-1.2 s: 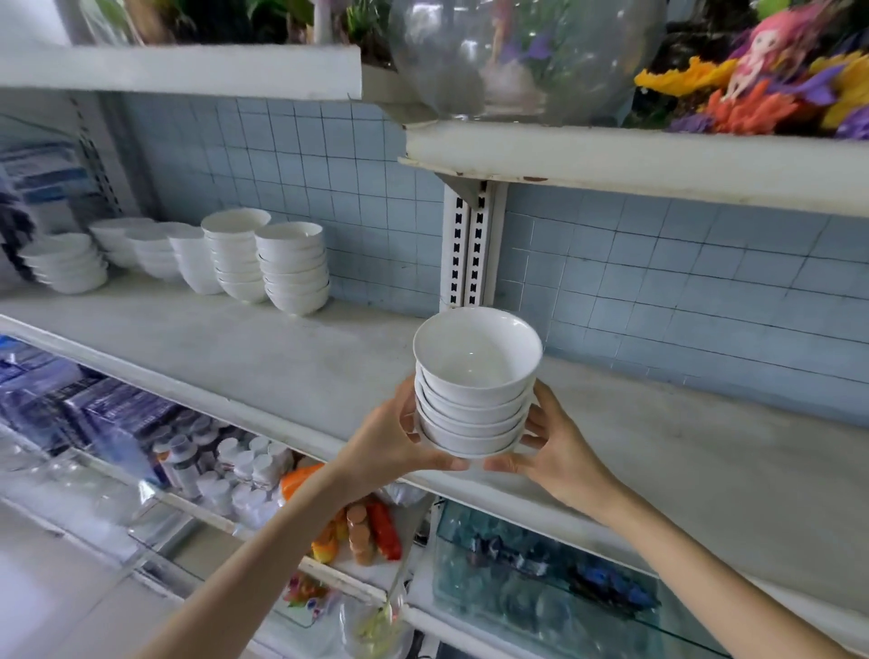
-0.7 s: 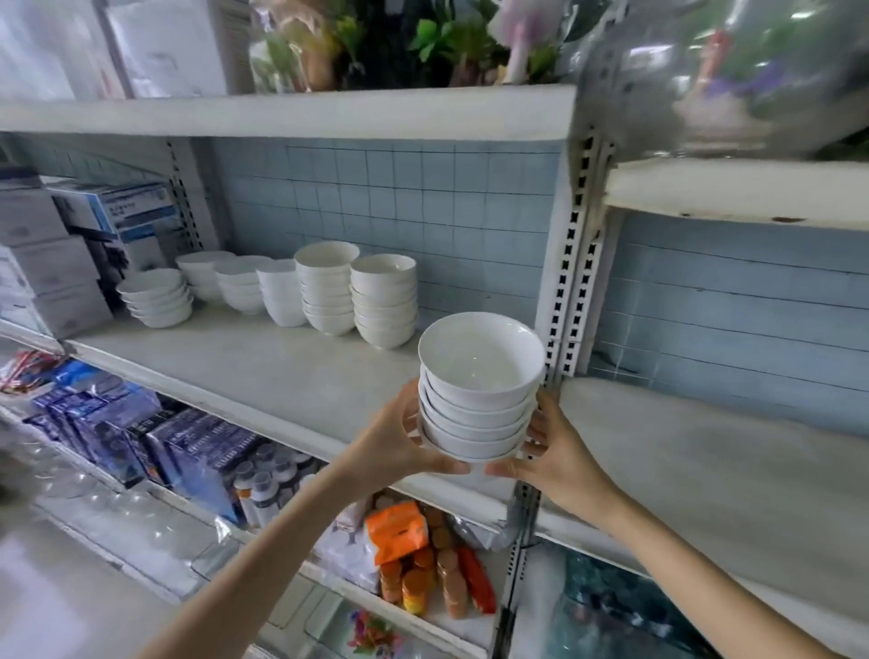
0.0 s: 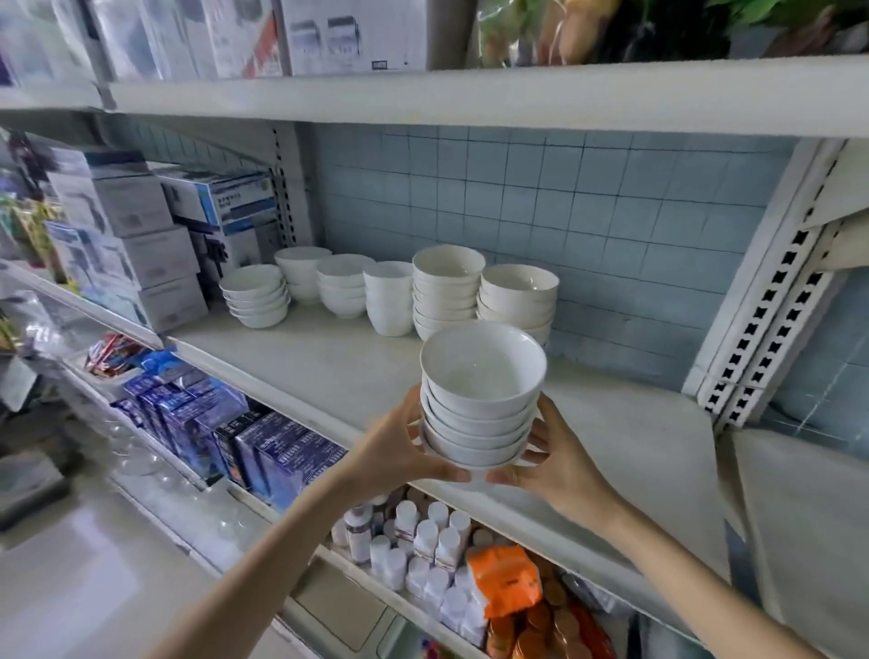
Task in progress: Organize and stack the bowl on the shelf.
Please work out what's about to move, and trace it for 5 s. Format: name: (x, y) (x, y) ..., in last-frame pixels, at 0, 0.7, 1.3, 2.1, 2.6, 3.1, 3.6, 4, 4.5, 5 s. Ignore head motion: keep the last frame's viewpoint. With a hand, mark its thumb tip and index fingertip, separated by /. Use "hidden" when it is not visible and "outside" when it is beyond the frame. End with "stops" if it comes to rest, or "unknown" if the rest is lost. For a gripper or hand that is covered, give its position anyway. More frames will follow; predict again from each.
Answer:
stack of white ceramic bowls: (481, 395) (361, 318) (302, 301) (302, 297) (300, 294) (294, 289) (277, 283) (275, 284) (272, 284) (265, 284)
left hand: (470, 479)/(449, 381) (348, 377)/(344, 316) (280, 350)/(295, 300) (282, 339)/(293, 298) (283, 333)/(289, 290) (276, 317)/(281, 282) (260, 282)/(275, 269) (256, 272)/(276, 269) (250, 268)/(273, 263) (247, 278)/(257, 270)
right hand: (485, 484)/(510, 384) (359, 371)/(388, 307) (279, 343)/(321, 295) (288, 333)/(323, 289) (269, 324)/(320, 291) (281, 329)/(307, 289) (274, 290)/(302, 268) (266, 281)/(312, 266) (270, 285)/(305, 268) (256, 274)/(310, 265)

